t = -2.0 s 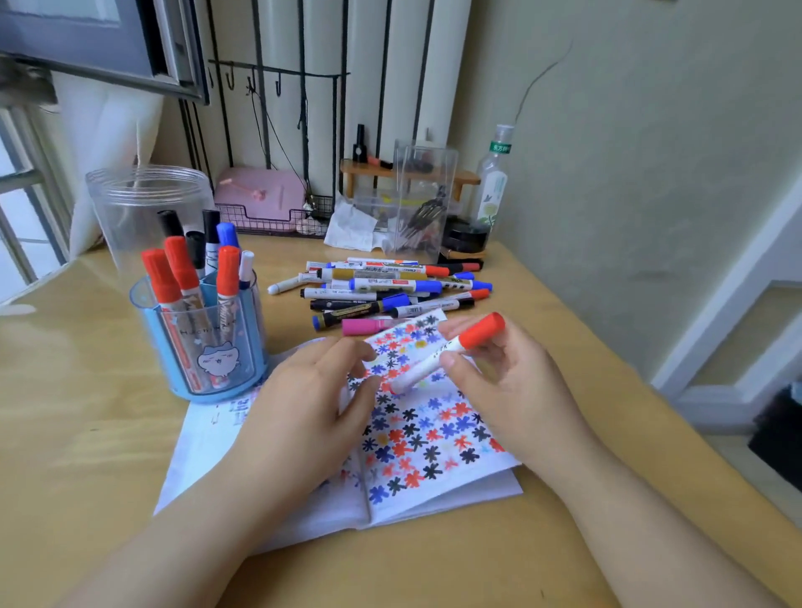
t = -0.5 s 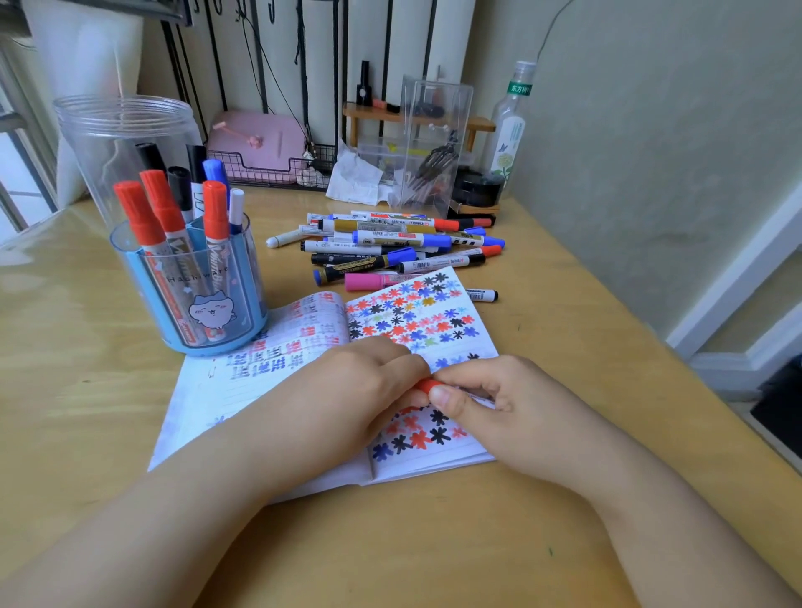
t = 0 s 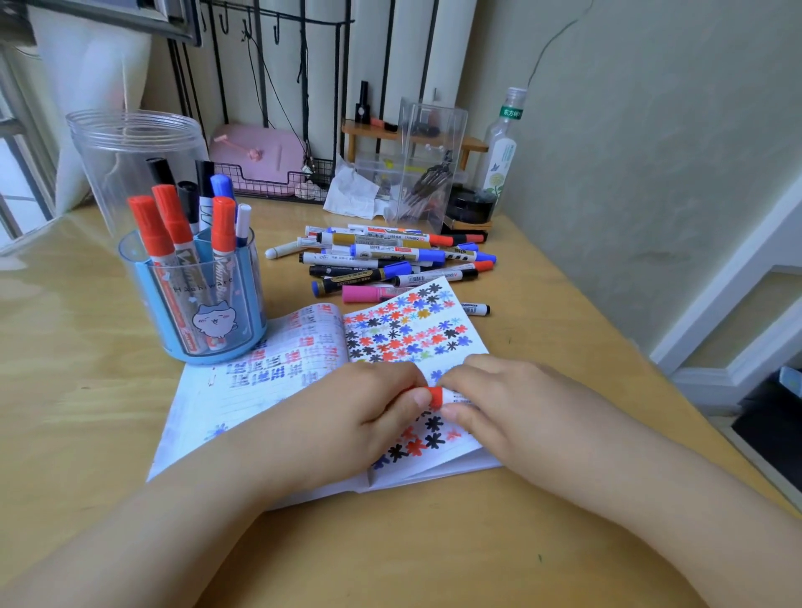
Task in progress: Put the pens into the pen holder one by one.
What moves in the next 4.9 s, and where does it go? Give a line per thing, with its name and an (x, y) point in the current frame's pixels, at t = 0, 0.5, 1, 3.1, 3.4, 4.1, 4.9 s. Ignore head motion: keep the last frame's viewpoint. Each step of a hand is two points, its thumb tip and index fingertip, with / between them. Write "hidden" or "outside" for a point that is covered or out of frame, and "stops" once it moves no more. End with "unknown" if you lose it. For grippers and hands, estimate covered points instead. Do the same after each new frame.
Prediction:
white whiteboard marker with red ends: (449, 397) (435, 391) (558, 444) (586, 414) (611, 411) (497, 312) (466, 327)
red marker cap: (432, 397) (422, 390) (420, 417) hidden (449, 451) (377, 339) (400, 356)
left hand: (439, 389)/(431, 413) (429, 383)/(413, 402) (443, 425)/(442, 418) unknown
right hand: (430, 396)/(433, 395) (417, 388)/(439, 413) (512, 407)/(488, 360) (511, 411)/(549, 433) (530, 402)/(563, 427) (435, 296)/(469, 320) (442, 301)/(458, 333)

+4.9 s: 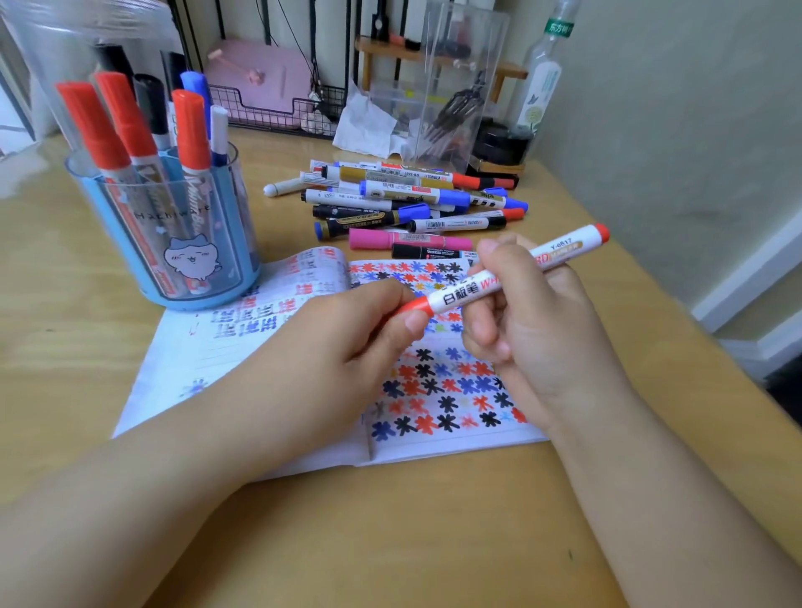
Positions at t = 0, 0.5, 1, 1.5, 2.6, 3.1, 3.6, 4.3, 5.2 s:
white whiteboard marker with red ends: (501, 275) (479, 280) (375, 262) (183, 79) (178, 112) (164, 3) (184, 96) (191, 185) (191, 185)
red marker cap: (414, 308) (402, 301) (351, 255) outside (145, 3) outside (174, 3) (166, 122) (166, 122)
blue cartoon pen holder: (173, 232) (173, 232) (173, 232) (182, 231) (167, 232) (194, 249) (190, 247) (171, 238) (171, 238)
left hand: (437, 313)/(405, 346) (424, 301)/(394, 333) (361, 234)/(343, 243) (99, 241)/(65, 181) (139, 238)/(98, 131) (186, 144)/(166, 142) (168, 148)/(164, 130) (276, 263)/(279, 231) (372, 263)/(373, 247)
right hand: (471, 242)/(488, 283) (462, 235)/(455, 294) (366, 268)/(361, 264) (167, 25)/(181, 58) outside/(147, 1) outside outside (382, 189)/(361, 173) (437, 239)/(436, 226)

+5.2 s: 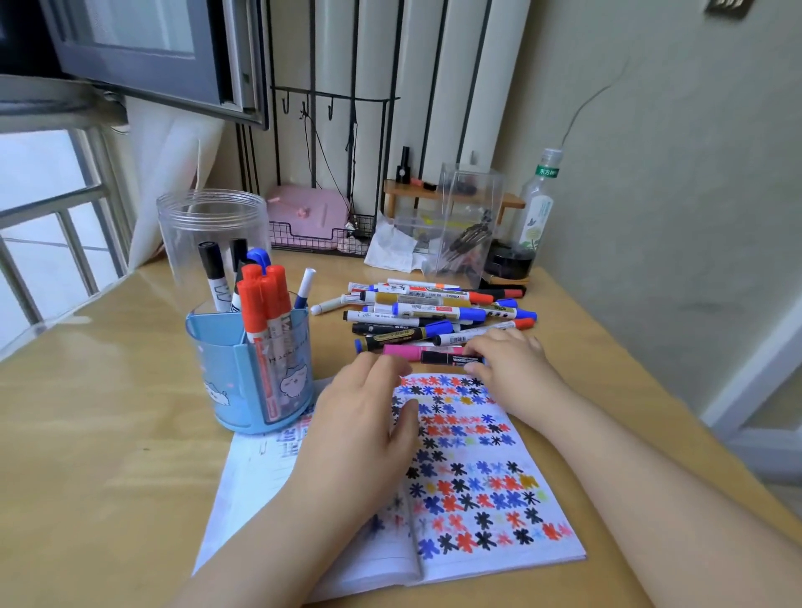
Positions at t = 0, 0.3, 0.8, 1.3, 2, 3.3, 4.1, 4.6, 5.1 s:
black and white marker: (471, 360) (495, 441) (543, 474) (515, 500) outside (521, 539) (539, 542) (520, 540) (554, 538)
black marker cap: (435, 357) (440, 435) (459, 448) (484, 475) (419, 478) (383, 484) (406, 492) (423, 510) (447, 514)
left hand: (417, 398)/(414, 378) (454, 425)/(443, 407) (475, 450)/(449, 467) (506, 493)/(478, 511) (430, 477)/(434, 458) (398, 497)/(411, 477) (423, 502)/(435, 482) (443, 521)/(446, 513) (467, 522)/(440, 523)
right hand: (461, 355)/(458, 342) (485, 442)/(482, 428) (479, 474)/(475, 466) (491, 491)/(502, 493) (589, 478)/(561, 466) (456, 538)/(486, 558) (492, 505)/(485, 499) (510, 474)/(479, 510) (500, 464)/(509, 509)

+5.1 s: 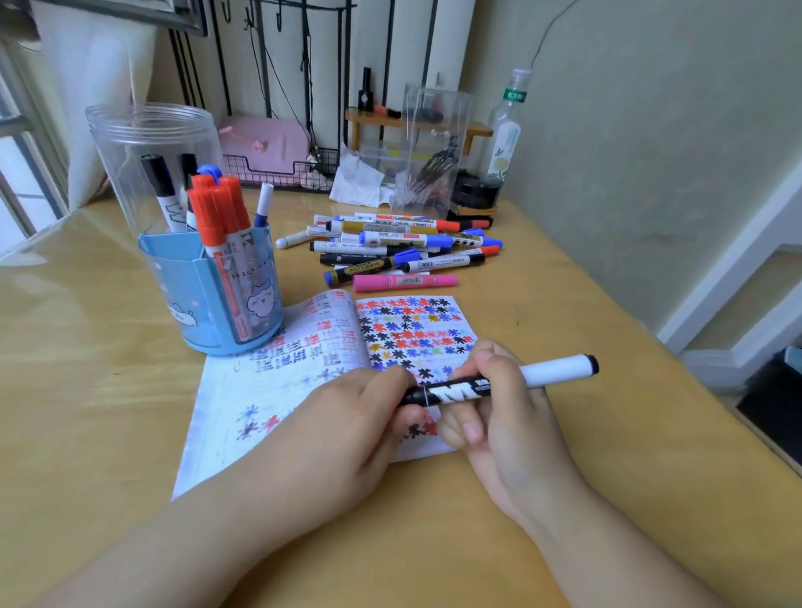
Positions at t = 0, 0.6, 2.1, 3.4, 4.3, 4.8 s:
black and white marker: (499, 382) (776, 508) hidden hidden hidden hidden
black marker cap: (412, 396) (647, 472) hidden hidden hidden hidden
pink marker: (405, 281) (405, 281) (405, 281) (402, 321) (450, 384) (516, 374)
pink marker cap: (371, 282) (371, 282) (371, 282) (387, 320) (424, 372) (397, 352)
left hand: (429, 398)/(408, 408) (694, 490)/(678, 443) (509, 424)/(495, 396) (387, 330)/(379, 305) (434, 376)/(419, 376) (405, 360)/(393, 350)
right hand: (461, 355)/(468, 388) outside (593, 454)/(574, 411) (402, 321)/(412, 319) (447, 386)/(414, 335) (491, 334)/(477, 287)

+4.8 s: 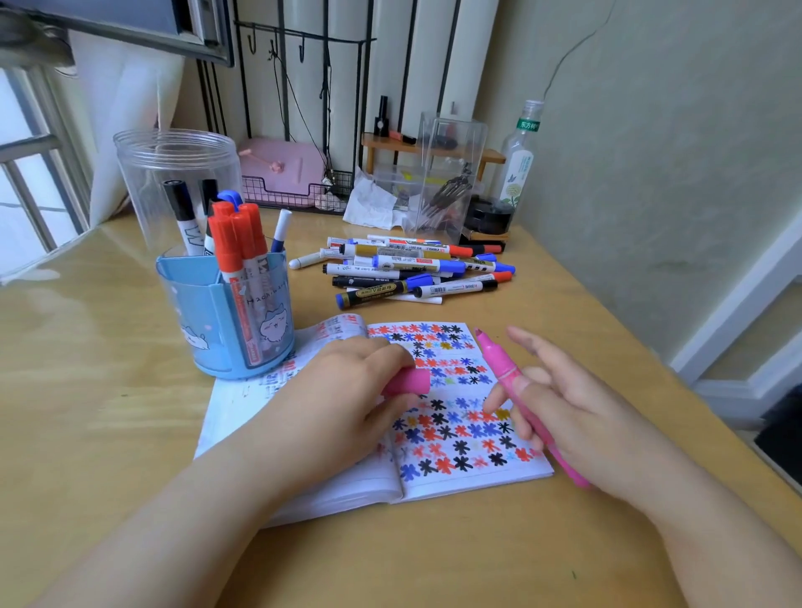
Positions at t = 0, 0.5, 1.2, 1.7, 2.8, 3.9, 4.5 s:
pink marker: (531, 409) (546, 447) (504, 456) (532, 446) (547, 429) (601, 425) outside
pink marker cap: (409, 382) (404, 407) (407, 416) (407, 415) (463, 430) (539, 430) outside
left hand: (418, 393)/(405, 381) (417, 415)/(414, 393) (423, 422)/(425, 397) (422, 419)/(422, 401) (478, 439)/(472, 441) (518, 435)/(509, 420) outside
right hand: (506, 369)/(493, 319) (504, 441)/(480, 424) (426, 453)/(456, 474) (456, 446)/(474, 455) (532, 409)/(517, 417) (596, 400)/(603, 397) outside

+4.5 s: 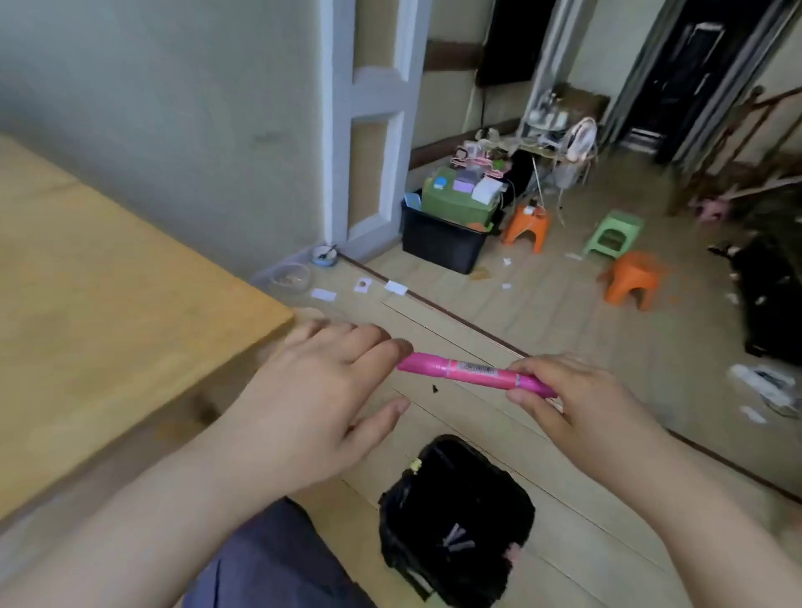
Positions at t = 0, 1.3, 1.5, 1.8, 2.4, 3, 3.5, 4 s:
left hand: (404, 397)/(401, 355) outside outside outside outside outside outside outside
right hand: (504, 393)/(502, 384) outside outside outside outside outside outside outside

